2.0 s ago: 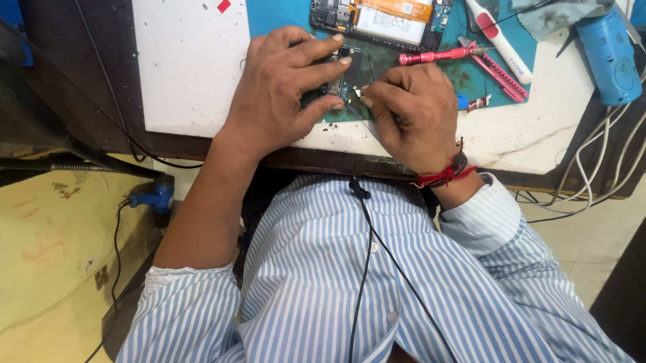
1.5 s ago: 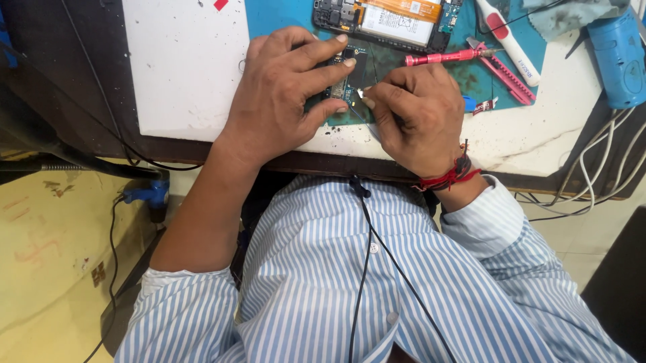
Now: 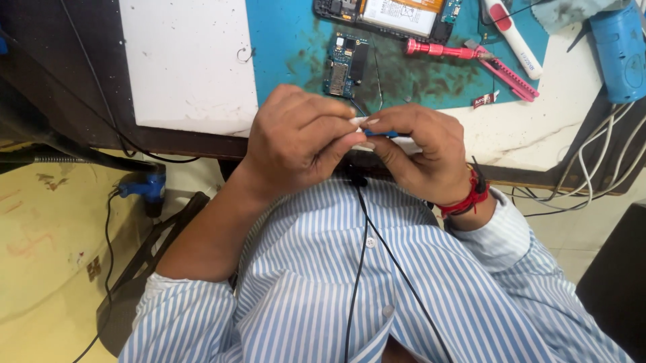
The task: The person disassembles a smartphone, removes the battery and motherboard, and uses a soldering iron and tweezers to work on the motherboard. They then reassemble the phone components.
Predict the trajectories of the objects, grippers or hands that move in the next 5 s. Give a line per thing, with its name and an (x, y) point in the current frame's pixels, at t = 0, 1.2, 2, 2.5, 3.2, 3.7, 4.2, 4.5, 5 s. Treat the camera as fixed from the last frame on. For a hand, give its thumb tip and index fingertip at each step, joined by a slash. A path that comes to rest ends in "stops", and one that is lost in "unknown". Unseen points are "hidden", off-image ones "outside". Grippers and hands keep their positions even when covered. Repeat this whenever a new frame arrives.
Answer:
blue-handled blade tool: (396, 134) (425, 90) (420, 93) (420, 97) (419, 88) (423, 91) (420, 89) (421, 94) (426, 85)
left hand: (361, 140)/(346, 132) (347, 105)/(344, 30) (350, 108)/(346, 36) (351, 107)/(346, 40) (349, 102)/(345, 40) stops
right hand: (367, 141)/(374, 124) (383, 88)/(379, 84) (381, 91)/(382, 88) (380, 94)/(380, 92) (382, 86)/(382, 85) (382, 89)/(383, 92) (383, 82)/(385, 83) (385, 92)/(384, 92) (391, 89)/(386, 92)

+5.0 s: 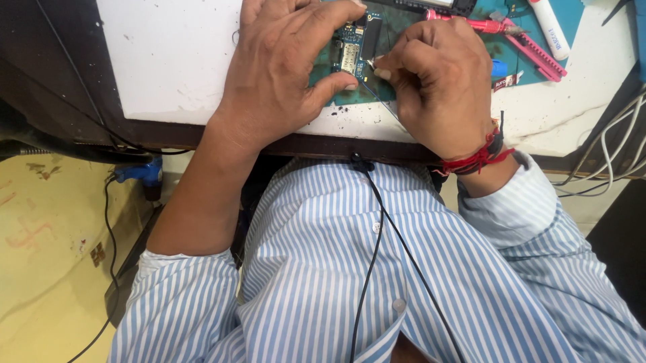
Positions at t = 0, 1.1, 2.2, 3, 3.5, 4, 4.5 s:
blue-handled blade tool: (437, 66) (431, 69) (432, 78) (428, 79) (429, 78) (428, 74) (439, 70)

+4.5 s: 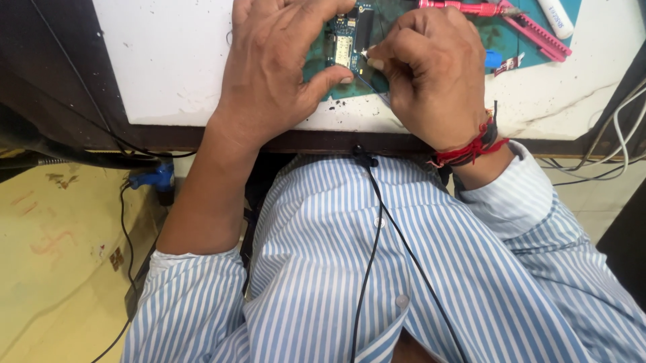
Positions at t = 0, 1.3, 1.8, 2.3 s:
blue-handled blade tool: (432, 56) (424, 42) (423, 50) hidden
left hand: (351, 80)/(342, 11) (348, 76)/(330, 9) (348, 80)/(335, 10) (345, 98)/(321, 12)
right hand: (389, 58)/(383, 61) (398, 44)/(403, 30) (377, 57)/(364, 45) outside

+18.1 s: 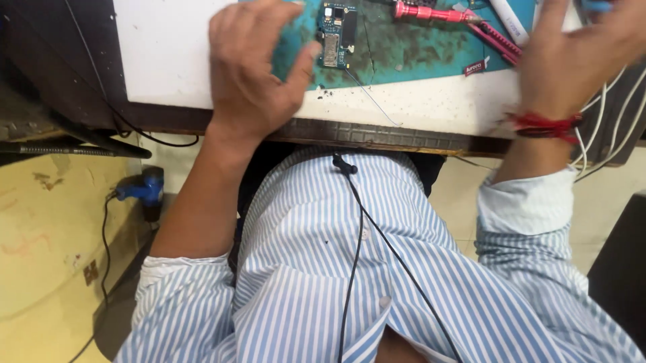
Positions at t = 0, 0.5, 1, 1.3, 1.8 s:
blue-handled blade tool: hidden (596, 13) (408, 56) (405, 54) (400, 53)
left hand: (311, 47)/(294, 8) (339, 81)/(319, 15) (336, 74)/outside stops

